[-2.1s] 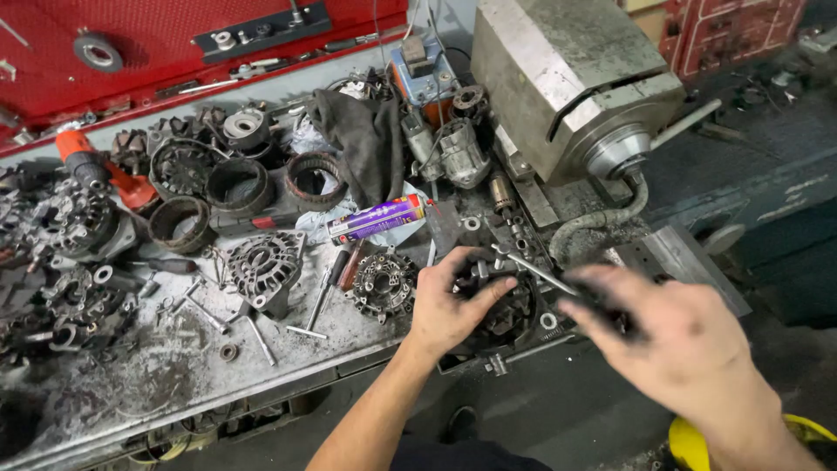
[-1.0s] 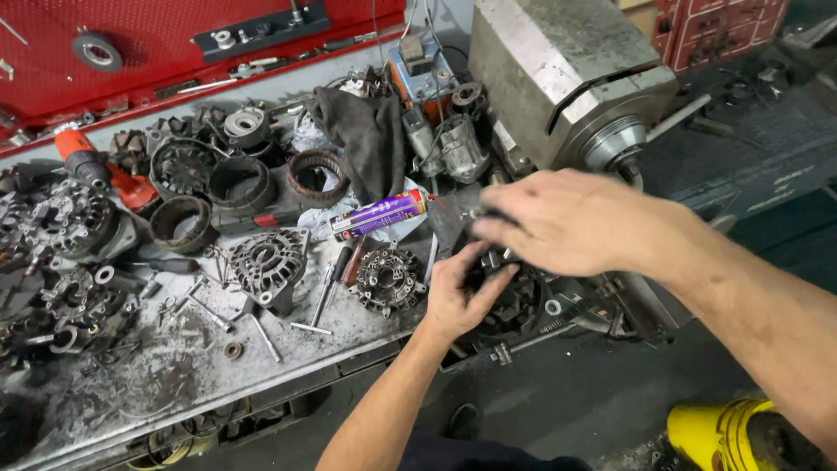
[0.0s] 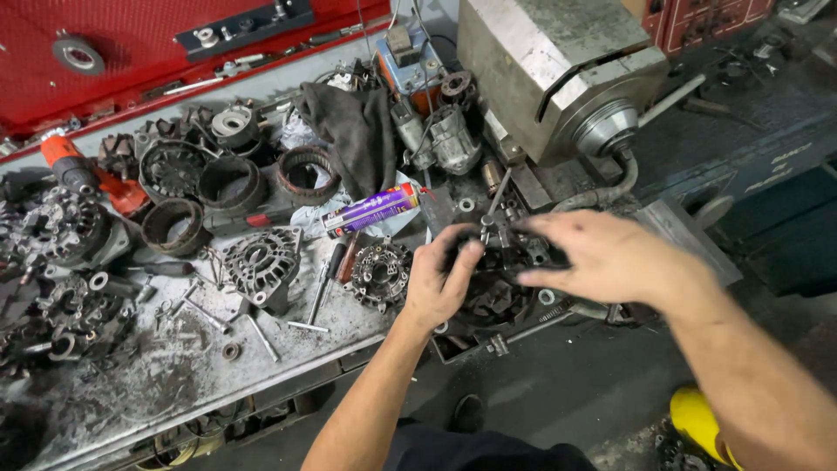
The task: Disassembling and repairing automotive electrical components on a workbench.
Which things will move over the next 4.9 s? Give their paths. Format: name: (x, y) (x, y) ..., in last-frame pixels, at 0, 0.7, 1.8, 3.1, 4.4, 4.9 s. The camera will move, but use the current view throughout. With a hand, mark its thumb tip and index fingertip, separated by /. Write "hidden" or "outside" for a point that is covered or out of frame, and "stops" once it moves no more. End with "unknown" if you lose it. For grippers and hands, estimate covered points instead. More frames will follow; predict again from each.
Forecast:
T-handle socket wrench: (319, 297) (319, 297) (319, 297) (319, 297) (324, 293) (388, 353)
left hand: (476, 249)/(480, 234) (492, 256)/(491, 232) (493, 269)/(491, 237) (499, 268)/(494, 243) (323, 323)/(318, 322) (404, 382)/(412, 375)
right hand: (528, 284)/(528, 225) (507, 282)/(516, 247) (507, 281)/(520, 255) (520, 276)/(519, 273) (554, 383)/(552, 374) (468, 419)/(453, 392)

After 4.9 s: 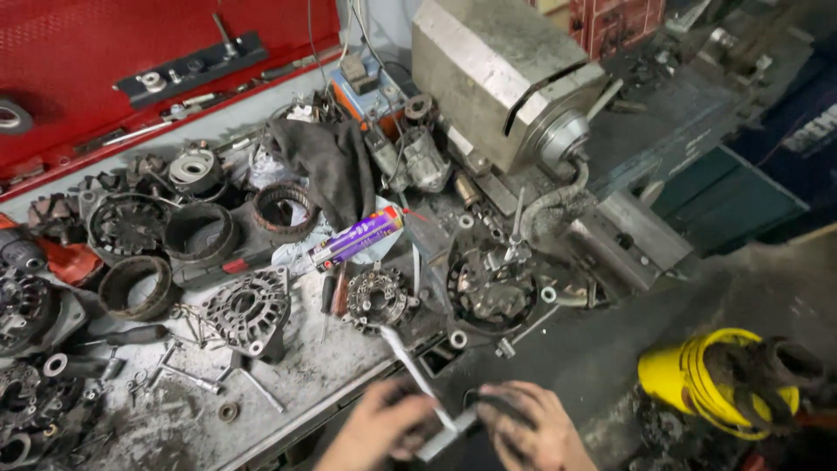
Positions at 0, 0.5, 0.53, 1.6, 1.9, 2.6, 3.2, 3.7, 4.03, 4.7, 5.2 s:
T-handle socket wrench: (418, 379) (575, 338) (583, 333) (573, 267) (574, 270) (579, 234) (558, 251) (557, 255) (562, 253) (560, 249) (567, 264)
steel bearing puller with sliding handle: (510, 256) (510, 256) (510, 256) (508, 264) (508, 269) (511, 262) (500, 266) stops
left hand: (428, 407)/(432, 399) (615, 347)/(603, 329) (621, 343)/(609, 326) (511, 284)/(508, 255) (510, 289)/(508, 258) (524, 281)/(518, 253) (506, 287)/(497, 261) (506, 290)/(496, 264) (508, 290)/(498, 265) (516, 296)/(500, 264) (516, 296)/(501, 277)
right hand: (496, 430)/(479, 407) (619, 352)/(615, 363) (622, 348)/(617, 354) (621, 263)/(620, 264) (620, 260)/(619, 267) (605, 242)/(601, 221) (567, 236)/(578, 246) (566, 234)/(576, 251) (558, 241)/(568, 248) (554, 244)/(570, 248) (606, 239)/(600, 250)

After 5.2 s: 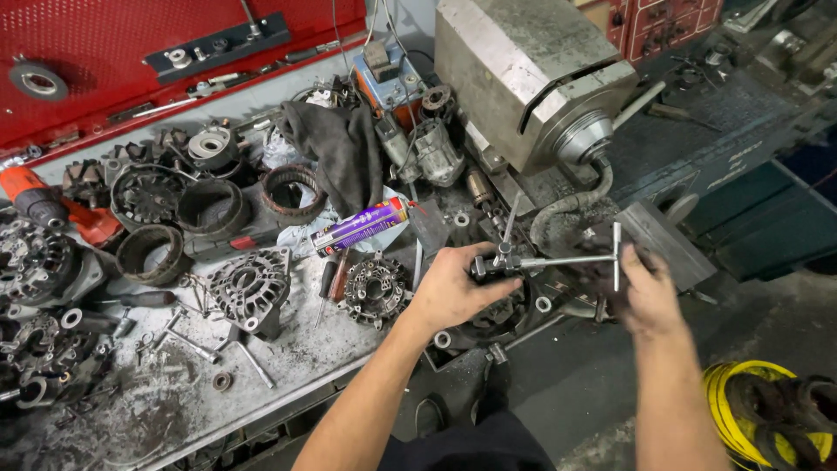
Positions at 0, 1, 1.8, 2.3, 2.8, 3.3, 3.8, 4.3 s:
T-handle socket wrench: (573, 260) (575, 249) (581, 246) (585, 262) (583, 257) (590, 268) (568, 257) (576, 266)
left hand: (513, 289)/(501, 268) (516, 280)/(498, 239) (525, 281)/(508, 250) (523, 283)/(503, 251) (521, 282)/(501, 248) (524, 282)/(501, 247) (519, 286)/(507, 266) (514, 279)/(507, 265)
right hand: (623, 237)/(616, 248) (614, 250)/(616, 239) (614, 250)/(620, 244) (666, 227)/(643, 238) (625, 255)/(626, 239) (635, 281)/(640, 266) (627, 252)/(605, 256) (621, 234)/(584, 249)

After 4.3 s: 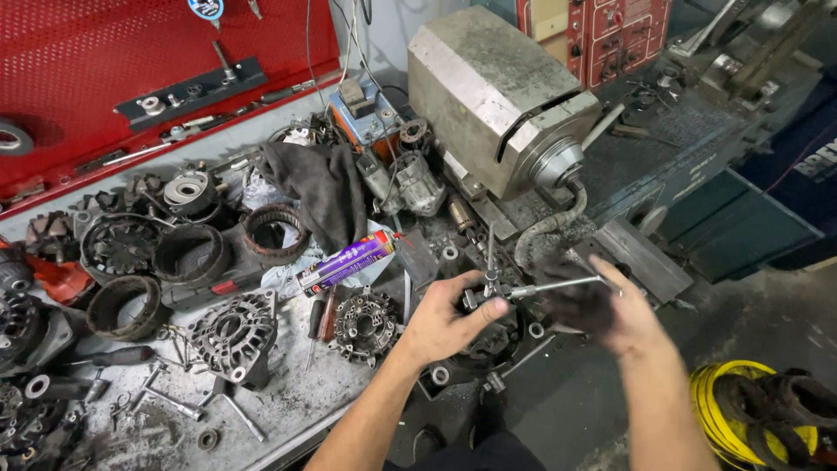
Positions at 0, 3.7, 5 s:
T-handle socket wrench: (560, 285) (580, 389) (559, 317)
left hand: (504, 305)/(495, 290) (385, 362)/(380, 349) (495, 318)/(487, 299)
right hand: (599, 251)/(566, 267) (604, 353)/(614, 371) (614, 317)/(617, 310)

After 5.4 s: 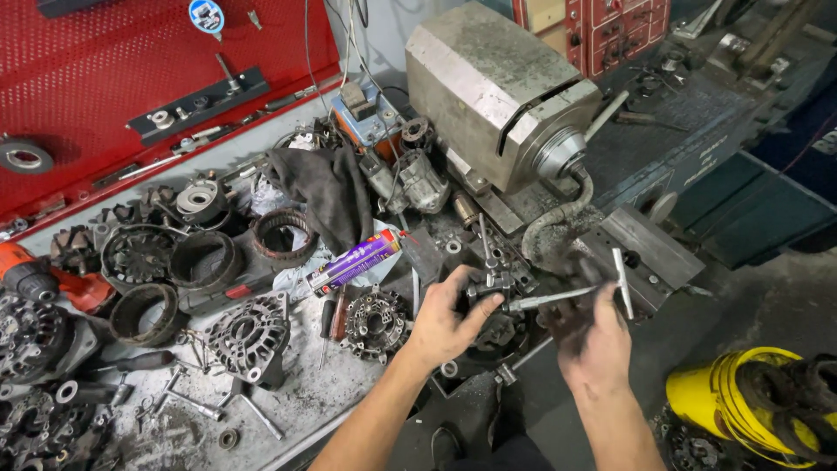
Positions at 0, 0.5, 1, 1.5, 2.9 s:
T-handle socket wrench: (568, 294) (560, 295) (587, 310) (614, 312) (587, 322)
left hand: (497, 298)/(487, 281) (491, 280)/(496, 268) (506, 285)/(497, 269) (501, 279)/(495, 269) (508, 283)/(503, 286)
right hand: (609, 285)/(585, 271) (578, 291)/(579, 286) (604, 289)/(601, 294) (609, 290)/(627, 302) (611, 294)/(605, 295)

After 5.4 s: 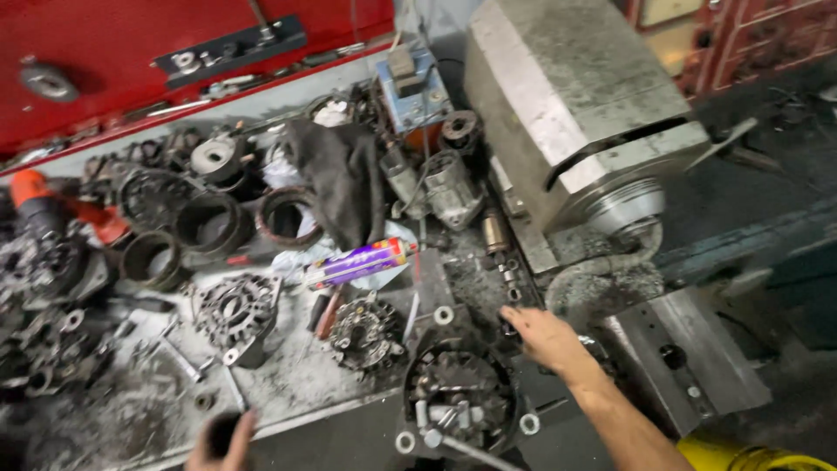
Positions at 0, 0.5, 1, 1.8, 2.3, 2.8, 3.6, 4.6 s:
T-handle socket wrench: hidden (630, 436) outside outside outside outside (596, 431) (544, 388)
steel bearing puller with sliding handle: (445, 421) (465, 371) (486, 340) (488, 314) (464, 310) (466, 311) (459, 304) (447, 305)
large chrome socket: hidden (574, 393) outside (446, 435) (445, 428) (449, 426) (452, 418) (455, 422)
left hand: (262, 419)/(253, 411) (442, 436)/(451, 394) (434, 437)/(446, 414) outside/(461, 401) (466, 465)/(451, 416) (467, 456)/(453, 409) (470, 457)/(459, 407) (484, 463)/(468, 417)
right hand: (526, 342)/(504, 309) (574, 416)/(612, 403) outside (461, 452)/(464, 467) outside (451, 437)/(472, 446) (653, 428)/(692, 426) (569, 382)/(578, 390)

